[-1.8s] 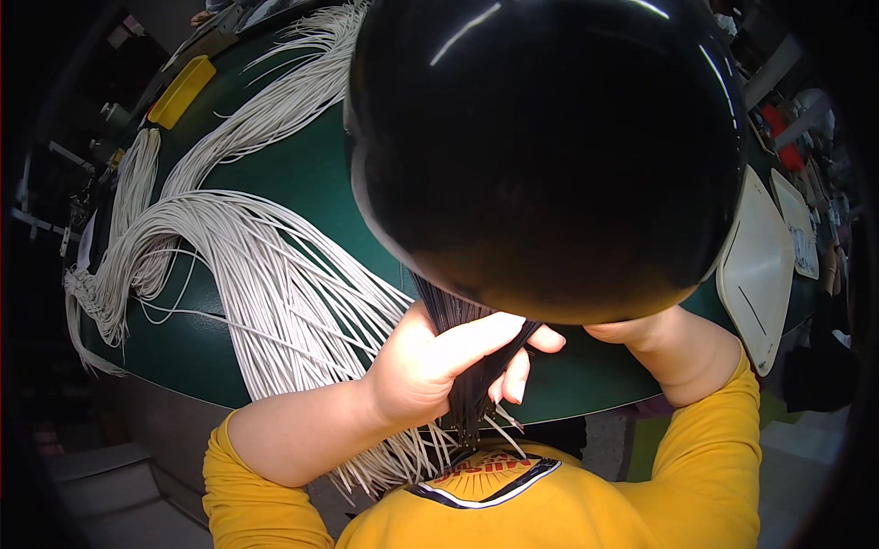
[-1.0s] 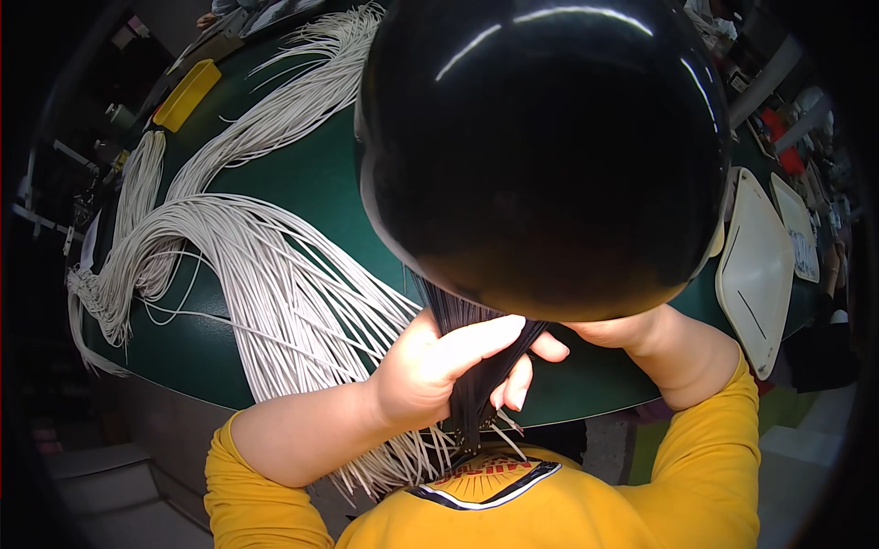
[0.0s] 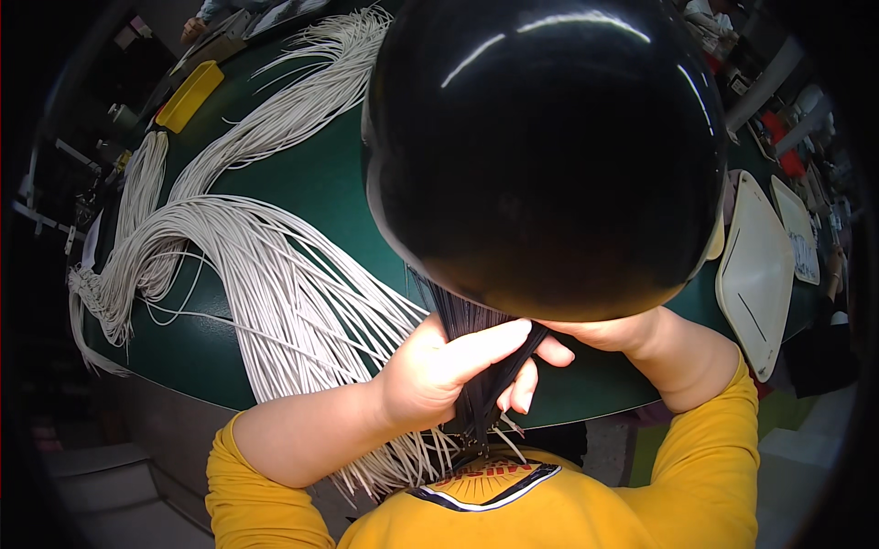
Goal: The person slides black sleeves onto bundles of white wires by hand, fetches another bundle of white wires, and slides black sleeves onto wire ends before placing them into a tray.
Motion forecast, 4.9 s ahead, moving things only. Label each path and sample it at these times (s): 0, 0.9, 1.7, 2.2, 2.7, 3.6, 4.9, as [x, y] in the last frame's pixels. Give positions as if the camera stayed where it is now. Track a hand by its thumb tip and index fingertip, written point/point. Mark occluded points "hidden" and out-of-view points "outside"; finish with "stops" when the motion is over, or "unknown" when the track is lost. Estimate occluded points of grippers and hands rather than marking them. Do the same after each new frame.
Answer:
left hand: [510, 321]/[547, 311] [504, 316]/[543, 309] [506, 315]/[549, 308] [524, 317]/[573, 347] [510, 315]/[560, 342] [508, 321]/[557, 348] [521, 320]/[564, 353]
right hand: [521, 296]/[509, 253] [524, 292]/[513, 252] [516, 302]/[504, 259] [537, 302]/[527, 258] [524, 302]/[513, 255] [521, 296]/[507, 261] [513, 309]/[498, 271]

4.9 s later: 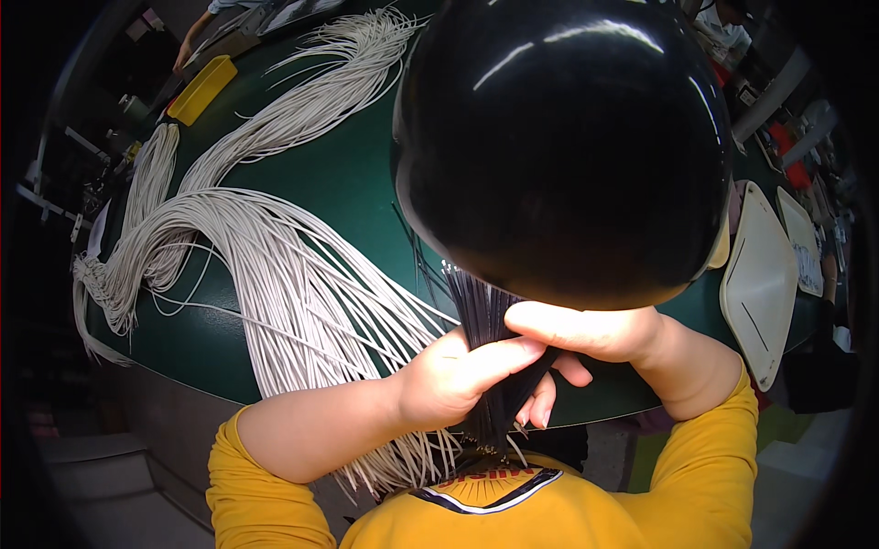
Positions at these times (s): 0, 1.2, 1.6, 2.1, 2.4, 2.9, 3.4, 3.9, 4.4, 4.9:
thick bundle of short black wires: [503, 357] [515, 358] [516, 358] [521, 361] [526, 363] [529, 364] [521, 351] [550, 344] [650, 177] hidden
left hand: [535, 321]/[575, 356] [557, 354]/[577, 383] [555, 355]/[572, 392] [565, 364]/[563, 407] [572, 368]/[561, 413] [573, 370]/[562, 416] [565, 357]/[548, 388] [540, 422]/[577, 390] [559, 424]/[574, 398] [579, 406]/[588, 379]
right hand: [528, 309]/[515, 271] [522, 326]/[503, 284] [537, 325]/[510, 280] [528, 330]/[503, 291] [518, 327]/[495, 298] [526, 324]/[500, 299] [546, 305]/[497, 256] [568, 227]/[582, 290] [604, 191]/[643, 139] [581, 187]/[574, 163]

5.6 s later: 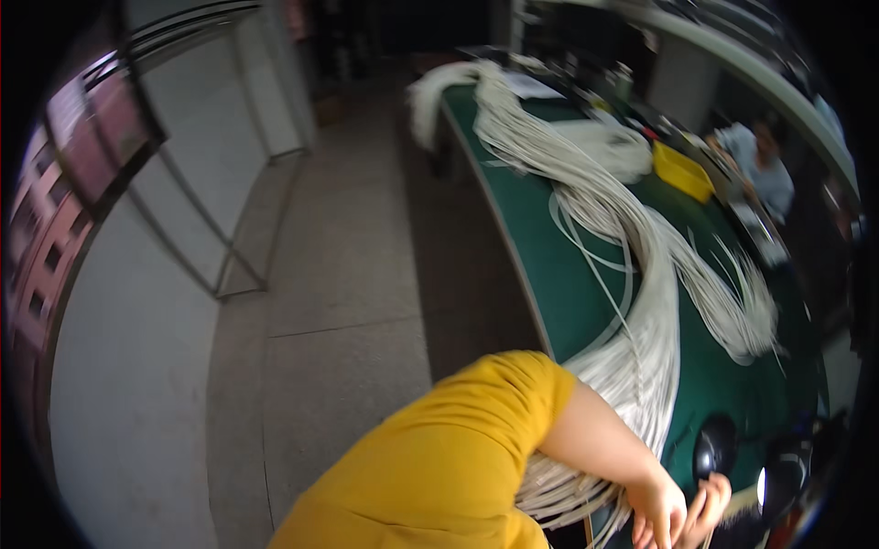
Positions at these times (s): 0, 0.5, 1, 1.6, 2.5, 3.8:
small bunch of short black wires: [676, 454] [676, 454] [676, 454] [676, 454] hidden [679, 408]
left hand: [666, 547]/[659, 547] [659, 440]/[679, 417] [624, 408]/[653, 373] [688, 427]/[683, 412] [663, 452]/[669, 437] [704, 376]/[697, 386]
right hand: [704, 492]/[704, 487] [703, 495]/[699, 490] [687, 507]/[683, 496] [690, 495]/[691, 495] [672, 495]/[678, 495] [676, 446]/[680, 453]

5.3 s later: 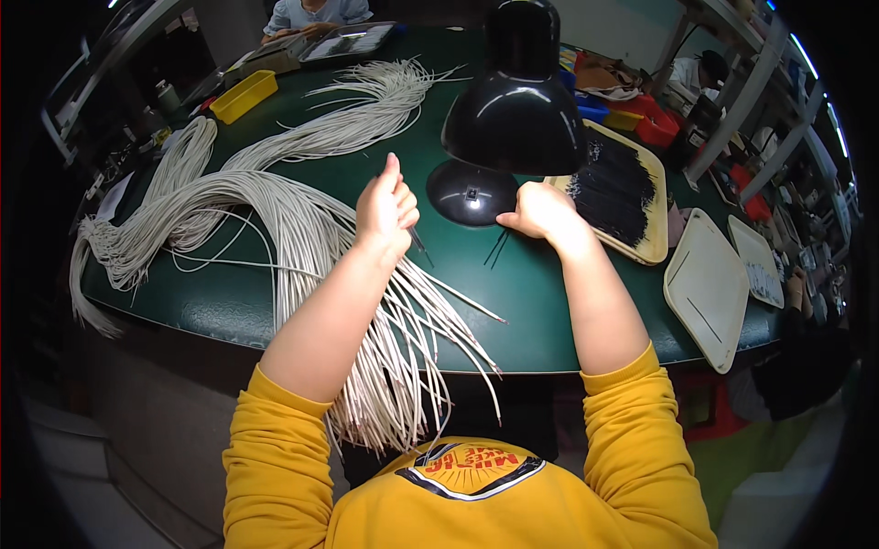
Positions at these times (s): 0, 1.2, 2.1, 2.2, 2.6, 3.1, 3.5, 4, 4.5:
small bunch of short black wires: [408, 225] [422, 202] [419, 196] [420, 196] [417, 194] [450, 214] [452, 237] [719, 262] [699, 258]
left hand: [387, 155]/[400, 179] [428, 168]/[445, 193] [443, 181]/[451, 205] [444, 179]/[452, 203] [442, 178]/[452, 202] [483, 220]/[488, 240] [477, 278]/[475, 277] [490, 298]/[497, 282] [479, 289]/[486, 280]
right hand: [508, 217]/[527, 211] [538, 255]/[544, 252] [543, 260]/[534, 264] [543, 252]/[535, 257] [557, 218]/[549, 236] [518, 232]/[516, 211] [462, 251]/[466, 242] [719, 240]/[724, 243] [715, 241]/[722, 247]

